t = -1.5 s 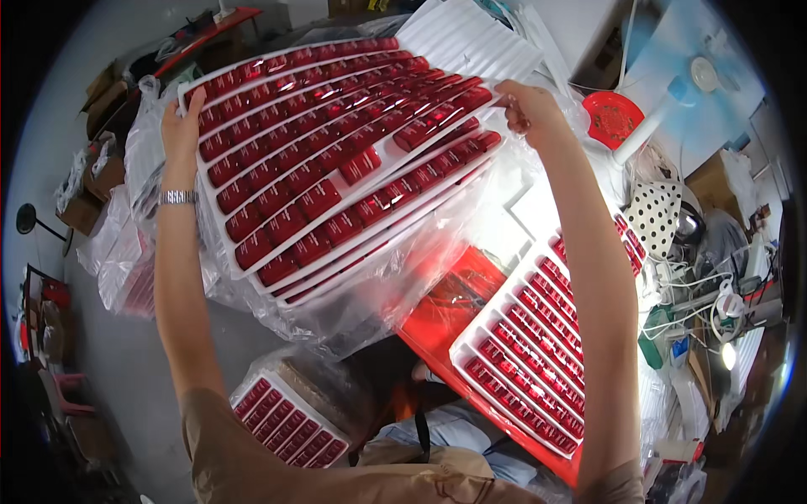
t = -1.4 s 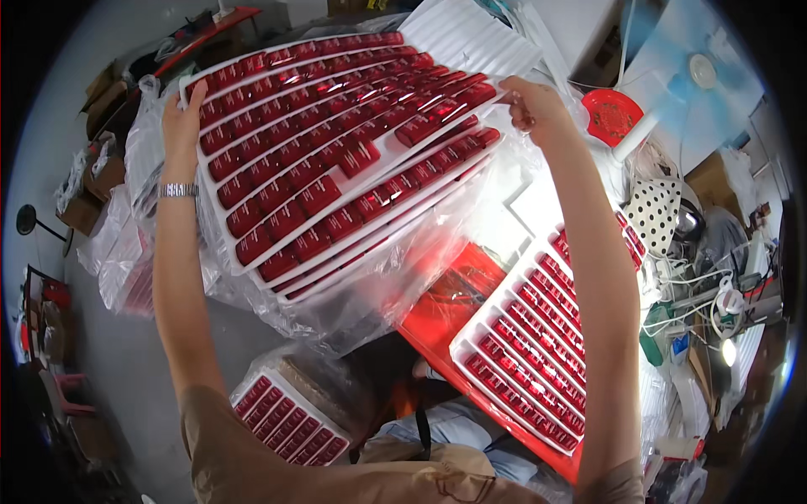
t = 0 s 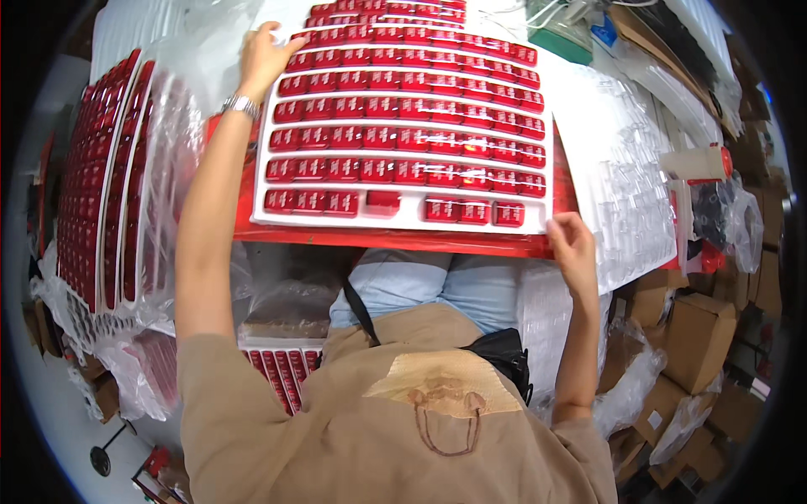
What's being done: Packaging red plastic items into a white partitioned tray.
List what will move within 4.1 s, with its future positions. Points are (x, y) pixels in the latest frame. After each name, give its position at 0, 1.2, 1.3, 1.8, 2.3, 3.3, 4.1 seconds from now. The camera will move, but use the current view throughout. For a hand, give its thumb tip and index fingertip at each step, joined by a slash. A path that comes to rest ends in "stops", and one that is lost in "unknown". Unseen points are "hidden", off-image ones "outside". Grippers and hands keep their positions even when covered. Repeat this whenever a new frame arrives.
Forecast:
red plastic cap: (509, 214) (497, 197) (495, 170) (514, 187) (473, 164) (371, 52) outside
red plastic cap: hidden hidden hidden (547, 178) (512, 152) (418, 31) hidden
left hand: (302, 36)/(282, 23) (531, 208)/(531, 184) (525, 181)/(530, 160) (526, 185)/(551, 162) (525, 166)/(521, 137) (418, 45)/(408, 19) outside
right hand: (555, 219)/(555, 212) (556, 175)/(554, 147) (623, 166)/(619, 149) (573, 168)/(568, 149) (559, 139)/(561, 117) (569, 132)/(565, 99) (604, 175)/(595, 173)

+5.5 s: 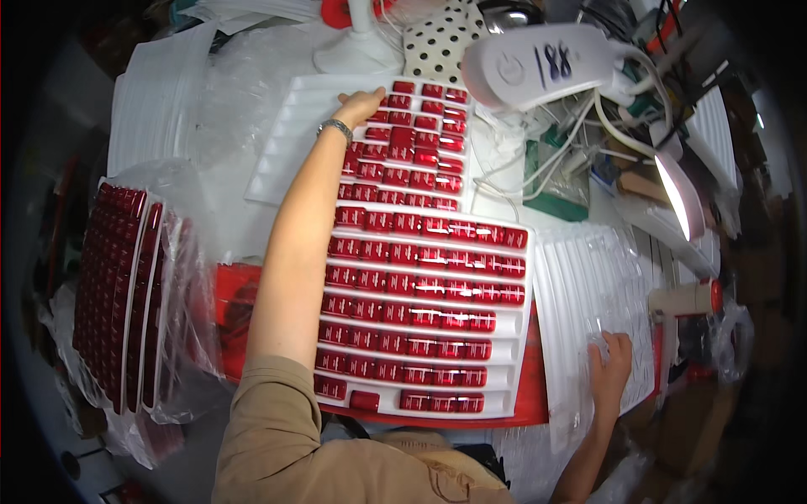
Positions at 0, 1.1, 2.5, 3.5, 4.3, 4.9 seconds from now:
red plastic cap: hidden (510, 285) (509, 227) (363, 71) (380, 82) (381, 82)
left hand: (359, 85)/(344, 94) (515, 289)/(514, 269) (497, 227)/(502, 213) (364, 80)/(365, 67) (371, 74)/(368, 82) (479, 231)/(475, 215)
right hand: (591, 342)/(600, 329) (593, 236)/(598, 231) (603, 230)/(605, 223) (563, 282)/(559, 286) (572, 282)/(570, 280) (593, 267)/(596, 261)

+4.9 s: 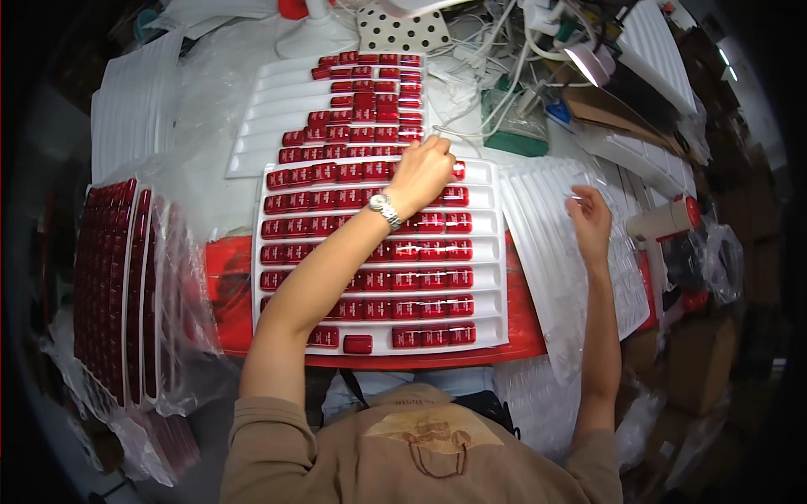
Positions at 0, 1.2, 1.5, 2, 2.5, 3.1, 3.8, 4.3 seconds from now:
red plastic cap: (451, 170) (471, 172) stops
red plastic cap: hidden hidden (463, 196) (531, 203) (531, 203) (507, 200) (478, 198) (478, 197)
left hand: (451, 178)/(445, 163) (467, 178)/(466, 159) (459, 205)/(458, 184) (474, 200)/(479, 193) (494, 199)/(495, 188) (509, 210)/(525, 193) (475, 204)/(476, 192) (469, 254)/(472, 229)
right hand: (566, 202)/(568, 196) (566, 224)/(572, 215) (529, 180)/(522, 180) (645, 337)/(616, 265) (687, 430)/(722, 364) (584, 217)/(584, 198) (584, 241)/(589, 232) (499, 239)/(495, 230)

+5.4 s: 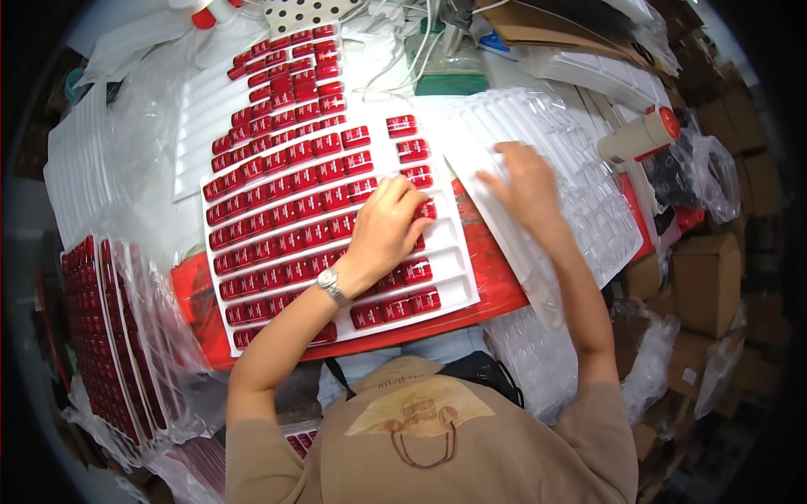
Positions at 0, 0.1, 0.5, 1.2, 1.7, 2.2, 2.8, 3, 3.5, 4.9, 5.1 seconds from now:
red plastic cap: hidden hidden hidden (372, 188) (375, 202) (391, 184) stops
red plastic cap: hidden hidden hidden hidden hidden hidden (389, 162) (364, 143) (366, 156) (391, 139) (391, 148)
clear plastic insert: (360, 275) (360, 275) (360, 275) (360, 275) (360, 275) (370, 275) (402, 147) hidden hidden hidden hidden
left hand: (429, 221)/(427, 199) (436, 219)/(434, 196) (375, 232)/(371, 212) (383, 202)/(373, 185) (383, 209)/(388, 189) (375, 172)/(364, 154) (385, 175)/(381, 157) (363, 158)/(357, 144) (364, 169)/(357, 149) (384, 155)/(384, 127) (393, 161)/(393, 130)
right hand: (482, 174)/(496, 149) (530, 187)/(536, 174) (449, 194)/(446, 186) (535, 169)/(533, 153) (384, 217)/(376, 176) (388, 288)/(377, 278) (426, 165)/(418, 152) (447, 137)/(443, 122) (429, 131)/(431, 125) (459, 104)/(456, 96) (416, 142)/(405, 138)

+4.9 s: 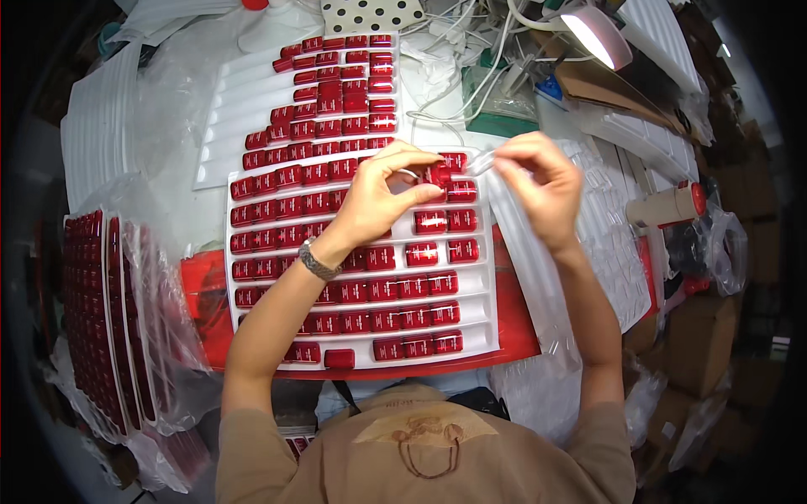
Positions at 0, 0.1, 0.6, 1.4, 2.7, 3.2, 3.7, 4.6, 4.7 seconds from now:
red plastic cap: (436, 176) (436, 187) (424, 164) stops
red plastic cap: hidden hidden hidden hidden hidden (400, 250) (398, 224) stops
left hand: (427, 192)/(431, 162) (437, 201)/(441, 169) (386, 177)/(383, 153) (395, 170)/(392, 151) (392, 206)/(390, 180) (400, 264)/(397, 233) (394, 242)/(386, 215) (387, 262)/(382, 246) (390, 265)/(385, 249)
right hand: (510, 154)/(508, 145) (465, 188)/(457, 183) (564, 156)/(564, 149) (425, 202)/(425, 181) (576, 157)/(583, 144) (428, 231)/(431, 228) (573, 153)/(578, 143) (556, 170)/(558, 157) (559, 177)/(558, 168)

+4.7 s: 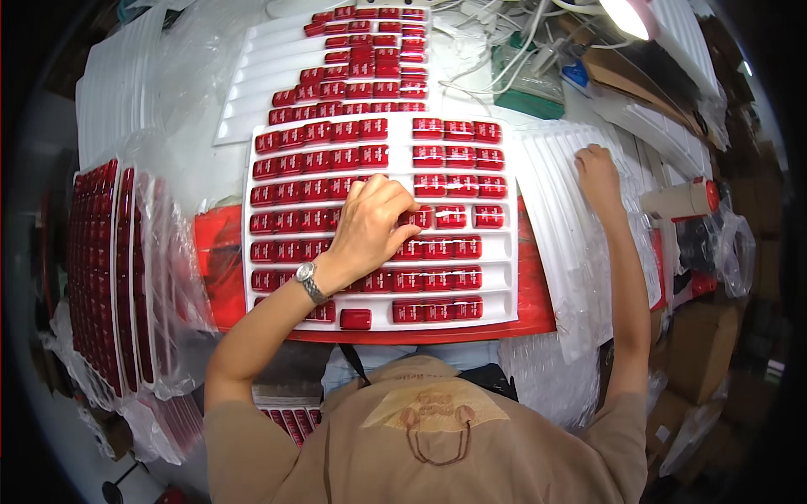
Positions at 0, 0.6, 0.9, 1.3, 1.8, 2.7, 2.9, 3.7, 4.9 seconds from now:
red plastic cap: hidden (377, 217) (389, 228) (392, 218) (396, 216) (396, 216) (396, 216) (396, 216) hidden
red plastic cap: hidden hidden hidden hidden (387, 197) (396, 182) (390, 158) (403, 157) hidden
clear plastic insert: hidden (463, 202) (416, 220) hidden hidden hidden hidden hidden hidden
left hand: (414, 227)/(412, 210) (371, 235)/(374, 206) (382, 244)/(386, 214) (387, 232)/(388, 205) (384, 215)/(383, 186) (403, 196)/(405, 171) (385, 169)/(384, 147) (375, 141)/(370, 117) (380, 177)/(382, 147)
right hand: (582, 162)/(581, 154) (481, 179)/(465, 185) (441, 190)/(444, 175) (597, 176)/(612, 161) (468, 159)/(469, 150) (419, 181)/(422, 159) (568, 124)/(584, 119) (585, 126)/(581, 128) (395, 138)/(389, 111)

